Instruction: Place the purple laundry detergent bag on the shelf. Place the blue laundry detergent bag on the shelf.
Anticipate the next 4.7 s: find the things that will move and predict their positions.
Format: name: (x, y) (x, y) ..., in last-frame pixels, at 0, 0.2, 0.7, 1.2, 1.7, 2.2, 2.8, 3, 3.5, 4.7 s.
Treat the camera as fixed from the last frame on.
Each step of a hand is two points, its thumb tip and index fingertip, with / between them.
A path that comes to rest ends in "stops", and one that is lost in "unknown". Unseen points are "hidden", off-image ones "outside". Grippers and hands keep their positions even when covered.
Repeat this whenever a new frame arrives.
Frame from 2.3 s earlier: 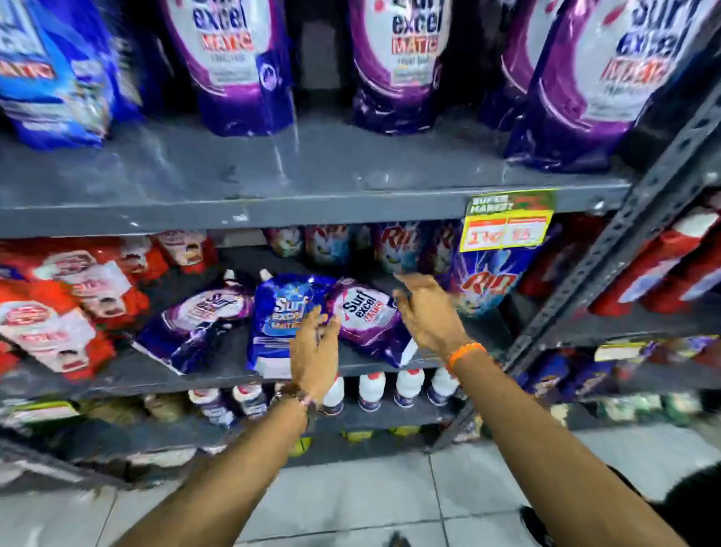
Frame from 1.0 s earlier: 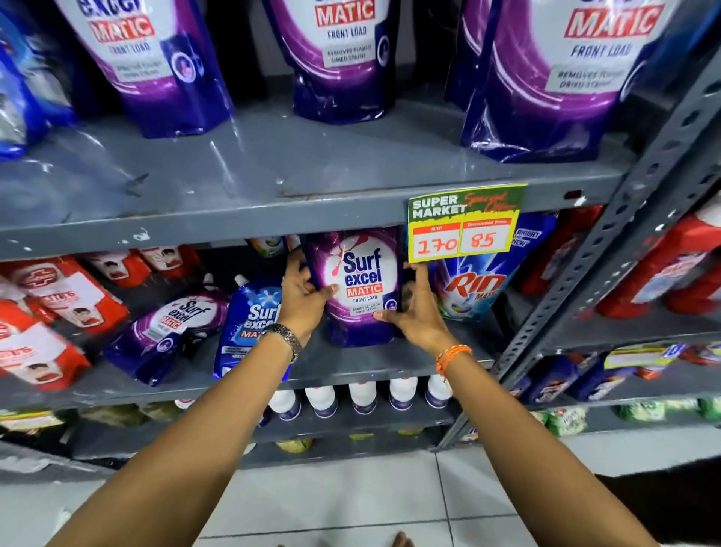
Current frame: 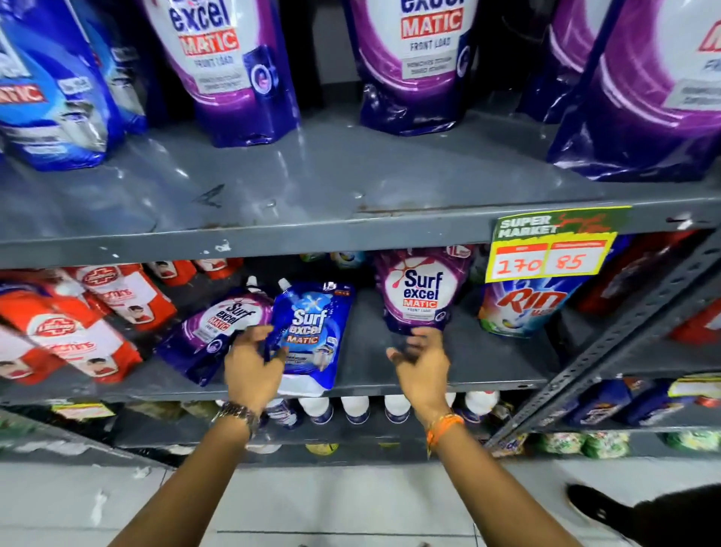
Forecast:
blue Surf Excel detergent pouch: (309, 335) (307, 334) (309, 339) (318, 289) stops
purple Surf Excel detergent pouch: (216, 332) (216, 332) (216, 332) (216, 332) (216, 332) (232, 339) (217, 323) (209, 306) (197, 294) (186, 275)
left hand: (285, 349)/(274, 333) (279, 346)/(268, 346) (285, 377)/(282, 339) (296, 314)/(281, 266) (271, 309)/(260, 273) (216, 331)/(198, 324) (191, 347)/(180, 308) (188, 325)/(163, 290) (191, 310)/(174, 289) (411, 336)/(378, 290)
right hand: (389, 355)/(408, 335) (330, 331)/(346, 326) (324, 354)/(338, 328) (340, 298)/(355, 266) (339, 309)/(360, 287) (251, 332)/(251, 337) (230, 321)/(240, 305) (224, 295)/(242, 272) (214, 278)/(224, 266) (433, 314)/(431, 290)

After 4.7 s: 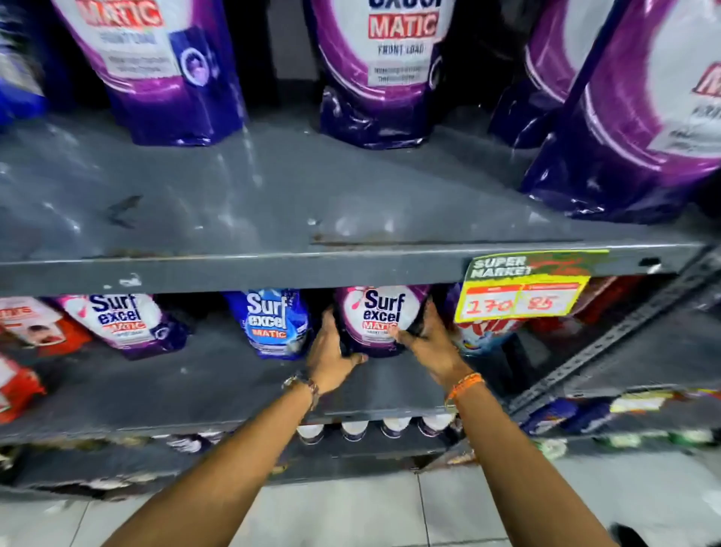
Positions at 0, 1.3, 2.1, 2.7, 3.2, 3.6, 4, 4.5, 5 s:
purple Surf Excel detergent pouch: (381, 316) (83, 362) stops
blue Surf Excel detergent pouch: (268, 318) (268, 318) (268, 318) (264, 329) (183, 403) outside outside outside outside
left hand: (369, 359)/(335, 308) (106, 412)/(73, 359) (243, 398)/(216, 332) (267, 373)/(249, 323) (203, 463)/(170, 396) outside outside outside outside
right hand: (392, 336)/(391, 312) (112, 375)/(131, 333) (293, 327)/(314, 288) (293, 329)/(291, 313) (237, 408)/(233, 385) outside outside outside outside

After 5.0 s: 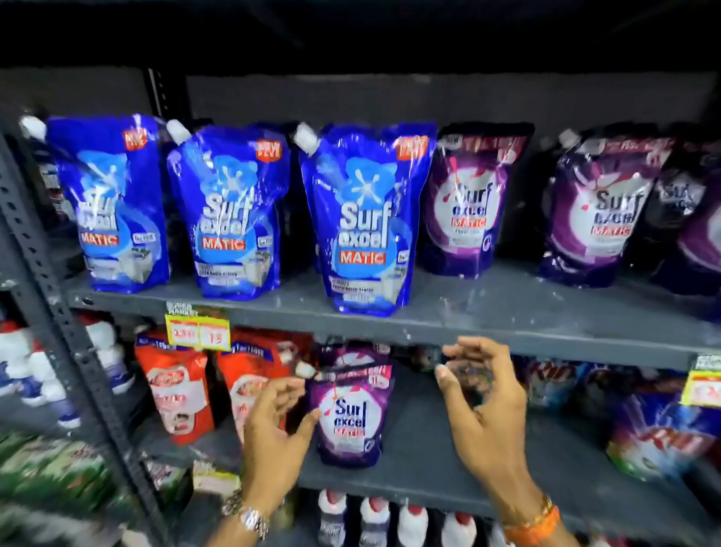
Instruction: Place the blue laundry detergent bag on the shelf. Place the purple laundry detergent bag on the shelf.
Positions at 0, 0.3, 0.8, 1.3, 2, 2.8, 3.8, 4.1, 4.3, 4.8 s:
purple Surf Excel detergent pouch: (350, 414) (350, 414) (352, 418) (418, 438) (512, 227) (499, 241) stops
purple Surf Excel detergent pouch: (353, 355) (353, 355) (353, 355) (353, 355) (353, 355) (353, 355) (355, 380) (385, 420) (449, 454) outside
left hand: (317, 416)/(305, 386) (333, 480)/(300, 423) (353, 460)/(324, 421) (413, 531)/(379, 457) (509, 299)/(463, 252) (481, 350)/(443, 275) (351, 420)/(318, 388) (380, 469)/(353, 427) (440, 511)/(411, 454) outside/(700, 355)
right hand: (440, 368)/(454, 345) (414, 417)/(419, 400) (383, 422)/(386, 425) (475, 429)/(467, 440) (585, 192)/(589, 229) (602, 235)/(612, 225) (377, 380)/(375, 375) (409, 418)/(406, 415) (474, 446)/(466, 442) outside

